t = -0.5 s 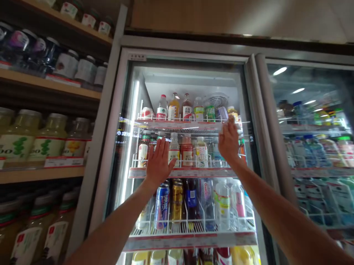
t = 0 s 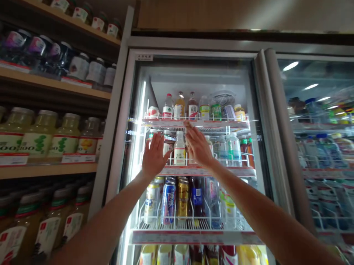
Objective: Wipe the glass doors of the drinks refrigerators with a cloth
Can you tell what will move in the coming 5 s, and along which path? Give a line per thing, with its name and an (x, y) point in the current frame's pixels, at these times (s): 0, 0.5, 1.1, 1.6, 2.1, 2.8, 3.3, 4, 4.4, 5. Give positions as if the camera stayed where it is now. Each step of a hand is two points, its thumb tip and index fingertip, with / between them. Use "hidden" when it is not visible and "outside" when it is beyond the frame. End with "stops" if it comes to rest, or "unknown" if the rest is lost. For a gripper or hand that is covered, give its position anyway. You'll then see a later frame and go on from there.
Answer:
small beige cloth: (188, 126) (162, 127) (169, 130) (147, 135) (166, 138) (187, 134) (162, 128) (162, 123) (162, 127) (142, 146)
left hand: (169, 150)/(164, 135) (147, 159)/(144, 145) (172, 144)/(171, 134) (159, 142)/(152, 131) (162, 149)/(160, 137) (179, 144)/(180, 132) (173, 143)/(173, 132) (179, 137)/(178, 124) (175, 141)/(173, 129) (159, 160)/(157, 146)
right hand: (195, 142)/(188, 131) (170, 142)/(161, 134) (205, 153)/(208, 140) unknown

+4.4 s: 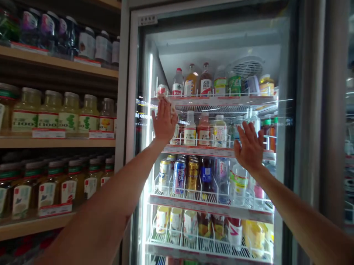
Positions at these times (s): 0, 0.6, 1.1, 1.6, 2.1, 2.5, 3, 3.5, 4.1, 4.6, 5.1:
small beige cloth: (169, 105) (151, 124) (191, 138) (166, 143) (180, 167) (185, 207) (193, 152) (233, 179) (219, 124) (224, 145) (236, 144)
left hand: (183, 119)/(181, 106) (168, 138)/(166, 124) (188, 150)/(189, 136) (175, 162)/(174, 149) (175, 184)/(177, 173) (175, 203)/(184, 197) (192, 181)/(199, 170) (218, 181)/(230, 173) (224, 152)/(227, 137) (218, 165)/(214, 140) (192, 167)/(186, 149)
right hand: (236, 141)/(238, 126) (236, 142)/(238, 126) (222, 150)/(221, 134) (213, 167)/(211, 152) (210, 185)/(206, 170) (212, 194)/(206, 178) (226, 192)/(221, 176) (259, 197)/(256, 179) (273, 201)/(271, 182) (219, 158)/(223, 141) unknown

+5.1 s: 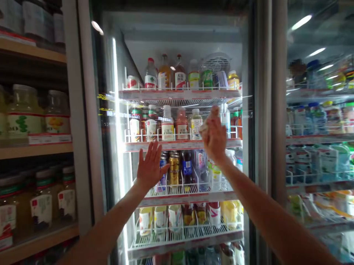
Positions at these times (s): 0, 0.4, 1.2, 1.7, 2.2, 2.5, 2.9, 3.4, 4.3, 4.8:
small beige cloth: (209, 135) (217, 134) (204, 173) (212, 189) (248, 169) (241, 146) (245, 121) (200, 116) (178, 102) (166, 122)
left hand: (170, 164)/(161, 146) (170, 166)/(162, 148) (170, 196)/(165, 182) (169, 201)/(165, 187) (166, 198)/(163, 183) (164, 168)/(157, 154) (162, 159)/(156, 143) (165, 148)/(160, 131) (154, 134)/(147, 117) (140, 176)/(139, 158)

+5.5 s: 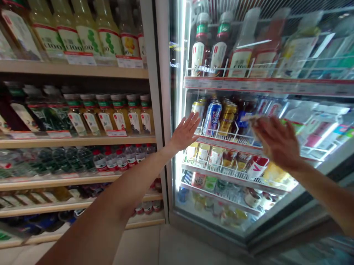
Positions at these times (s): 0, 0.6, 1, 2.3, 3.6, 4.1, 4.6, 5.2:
small beige cloth: (252, 122) (241, 152) (237, 150) (307, 93) (275, 134) outside (321, 100) outside
left hand: (199, 136)/(201, 118) (199, 138)/(201, 121) (200, 138)/(201, 122) (200, 138)/(200, 122) (211, 136)/(211, 120) stops
right hand: (260, 142)/(253, 131) (265, 156)/(253, 147) (259, 153)/(246, 143) (271, 132)/(275, 117) (291, 149)/(295, 135) (310, 137)/(330, 119) (306, 129)/(321, 109) (307, 127)/(321, 106)

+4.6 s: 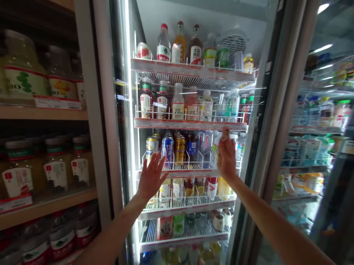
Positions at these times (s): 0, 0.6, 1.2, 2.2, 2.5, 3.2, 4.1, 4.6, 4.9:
small beige cloth: (225, 135) (241, 133) (196, 154) (229, 128) (225, 126) (189, 161) (177, 172) (128, 137) (141, 129)
left hand: (168, 171)/(165, 158) (167, 171)/(165, 158) (166, 171)/(165, 158) (168, 171)/(165, 157) (167, 171)/(165, 158) (183, 174)/(187, 166) (164, 178)/(174, 170) (149, 160)/(150, 150) (151, 151)/(154, 139)
right hand: (226, 153)/(226, 141) (225, 152)/(226, 139) (212, 156)/(205, 147) (219, 149)/(222, 137) (212, 148)/(212, 136) (212, 157)/(214, 145) (212, 160)/(216, 147) stops

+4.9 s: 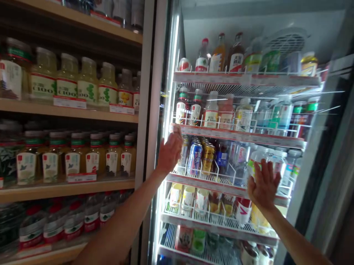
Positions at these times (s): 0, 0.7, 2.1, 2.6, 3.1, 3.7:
small beige cloth: (177, 133) (183, 105) (181, 82) (195, 90) (198, 89) (177, 80)
left hand: (183, 156)/(187, 144) (188, 125)/(191, 111) (191, 100)/(192, 88) (192, 96)/(195, 86) (194, 92)/(195, 87) (188, 96)/(188, 83)
right hand: (251, 177)/(257, 164) (259, 152)/(265, 137) stops

